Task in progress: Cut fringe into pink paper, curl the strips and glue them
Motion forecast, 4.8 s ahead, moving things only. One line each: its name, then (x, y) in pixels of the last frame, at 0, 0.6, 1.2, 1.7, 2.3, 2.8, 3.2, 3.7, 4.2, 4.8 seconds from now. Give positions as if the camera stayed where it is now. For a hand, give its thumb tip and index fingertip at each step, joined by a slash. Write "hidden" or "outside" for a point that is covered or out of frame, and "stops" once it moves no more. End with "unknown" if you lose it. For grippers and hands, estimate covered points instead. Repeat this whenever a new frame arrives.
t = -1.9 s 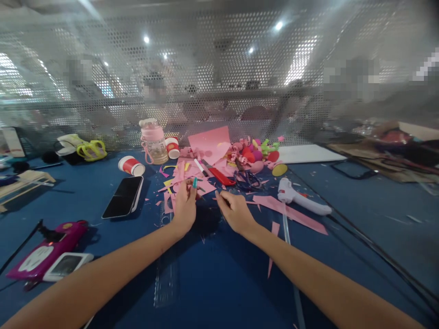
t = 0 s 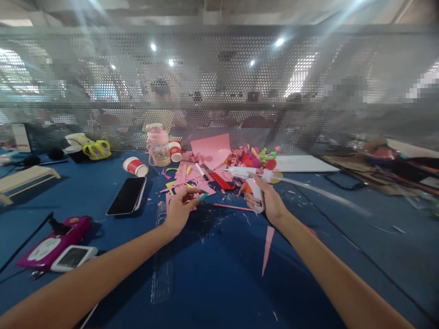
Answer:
white hot glue gun: (252, 181) (243, 187) (246, 184) (245, 184) (245, 184) (247, 183) (247, 183) (246, 183) (246, 183) (232, 197)
left hand: (202, 198)/(200, 192) (204, 202)/(200, 189) (204, 200)/(203, 192) (201, 202)/(204, 193) (203, 202)/(201, 188) (203, 199)/(204, 193) (196, 190)/(202, 186) stops
right hand: (252, 176)/(244, 188) (244, 181)/(231, 192) (251, 178)/(237, 191) (251, 179)/(236, 189) (250, 179)/(235, 189) (252, 179)/(238, 186) (252, 178)/(237, 181) (251, 178)/(236, 184) (252, 179)/(235, 187) (230, 198)/(225, 212)

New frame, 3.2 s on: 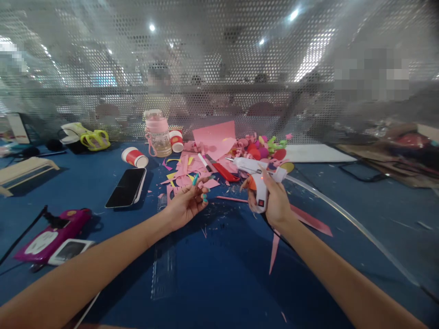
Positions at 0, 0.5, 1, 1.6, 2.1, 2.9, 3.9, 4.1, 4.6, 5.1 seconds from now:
white hot glue gun: (257, 175) (256, 175) (256, 175) (239, 191) (249, 185) (243, 191) (241, 193) (242, 193) (273, 171) (284, 187)
left hand: (199, 182)/(204, 178) (198, 182)/(203, 175) (198, 181)/(205, 180) (197, 181)/(202, 183) (200, 185)/(200, 179) (205, 194)/(201, 185) stops
right hand: (262, 169)/(244, 172) (261, 169)/(243, 176) (262, 171)/(242, 180) (236, 192)/(231, 207) (251, 180)/(234, 187) (243, 191)/(231, 198) (240, 191)/(239, 206) (239, 192)/(236, 204) (277, 180)/(280, 171) (259, 186)/(271, 181)

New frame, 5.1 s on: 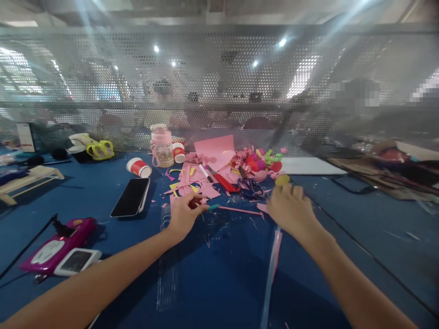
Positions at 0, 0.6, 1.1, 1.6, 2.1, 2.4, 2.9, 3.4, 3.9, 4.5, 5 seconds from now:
white hot glue gun: (281, 198) (295, 218) stops
thin pink paper strip: (240, 210) (227, 204) (224, 207) (221, 208) (214, 208) (213, 208) (213, 209) (213, 209) (213, 209) (214, 209) (225, 205)
left hand: (208, 204)/(205, 199) (207, 204)/(204, 199) (210, 210)/(206, 202) (210, 209)/(203, 203) (210, 210)/(200, 203) (211, 210)/(200, 203) (212, 210)/(201, 203) (212, 210)/(200, 203) (213, 210)/(201, 203) (213, 211)/(203, 199) (208, 203)/(200, 188)
right hand: (258, 197)/(268, 192) (230, 209)/(232, 213) (226, 209)/(227, 213) (225, 212)/(227, 218) (220, 217)/(224, 223) (220, 218)/(223, 223) (219, 218)/(224, 225) (219, 218)/(223, 225) (218, 218)/(225, 226) (220, 216)/(224, 223) (223, 206)/(222, 215)

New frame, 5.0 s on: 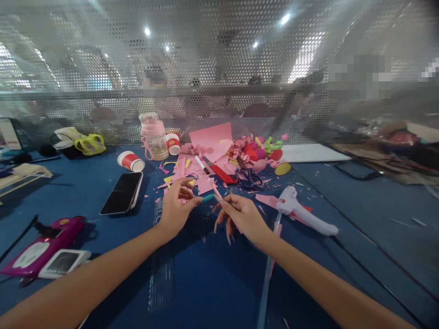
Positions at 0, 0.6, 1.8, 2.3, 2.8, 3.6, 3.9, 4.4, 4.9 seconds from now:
thin pink paper strip: (219, 198) (215, 211) (215, 210) (215, 211) (219, 210) (218, 218) (217, 220) (219, 213) (217, 210)
left hand: (203, 196)/(194, 181) (200, 197)/(207, 188) (202, 197)/(202, 178) (198, 197)/(201, 179) (206, 200)/(194, 169) (197, 194)/(194, 174) (197, 194)/(194, 176) (204, 197)/(188, 168) (208, 201)/(199, 175)
right hand: (218, 200)/(218, 208) (210, 208)/(214, 219) (211, 208)/(213, 216) (210, 209)/(214, 218) (211, 205)/(214, 212) (205, 211)/(211, 217) (205, 211)/(211, 217) (208, 208)/(218, 211) (209, 212)/(220, 213)

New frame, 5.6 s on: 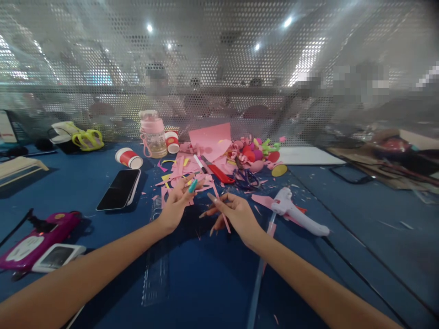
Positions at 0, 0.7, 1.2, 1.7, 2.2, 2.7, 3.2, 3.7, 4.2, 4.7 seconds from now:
thin pink paper strip: (222, 207) (212, 217) (210, 213) (212, 212) (233, 184) (232, 190) (219, 185) (222, 186) (220, 191) (227, 188)
fringed pink paper piece: hidden hidden hidden hidden (180, 197) (189, 194) (200, 202) (202, 205) (201, 200) (202, 206)
narrow pink paper strip: hidden hidden hidden hidden (180, 195) (195, 200) (203, 202) (212, 208) (217, 215) (220, 212)
left hand: (196, 187)/(199, 175) (206, 199)/(204, 186) (202, 192)/(198, 184) (202, 191)/(203, 187) (211, 221)/(216, 202) (204, 209)/(194, 185) (204, 211)/(204, 189) (205, 212)/(204, 183) (206, 214)/(216, 205) (203, 199)/(200, 191)
right hand: (212, 197)/(216, 204) (200, 209)/(204, 209) (201, 208)/(201, 217) (203, 207)/(204, 216) (227, 186)/(229, 197) (226, 186)/(225, 199) (222, 196)/(230, 208) (223, 196)/(232, 210) (223, 199)/(231, 210) (227, 190)/(228, 202)

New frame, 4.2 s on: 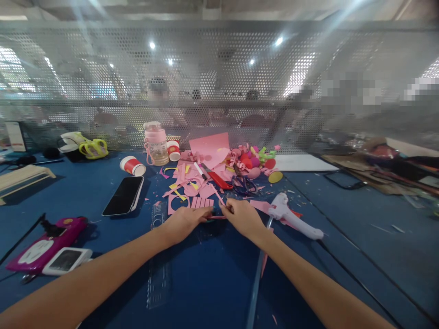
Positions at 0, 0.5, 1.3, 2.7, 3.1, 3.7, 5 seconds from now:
thin pink paper strip: (219, 196) (225, 193) (208, 202) (225, 194) hidden hidden hidden
fringed pink paper piece: (202, 205) (203, 210) (203, 210) (203, 210) (203, 210) (205, 205) (206, 213)
narrow pink paper strip: (217, 218) (219, 215) (219, 215) (219, 215) (219, 215) (219, 215) (226, 204)
left hand: (206, 219)/(216, 210) (203, 204)/(201, 197) (197, 196)/(192, 190) (179, 189)/(174, 178) (171, 190)/(170, 178) (204, 212)/(206, 215) (208, 204)/(211, 208)
right hand: (222, 204)/(230, 215) (226, 195)/(227, 207) (213, 208)/(210, 209) (248, 179)/(239, 186) (249, 176)/(251, 190) (224, 193)/(220, 194) (225, 221)/(225, 222)

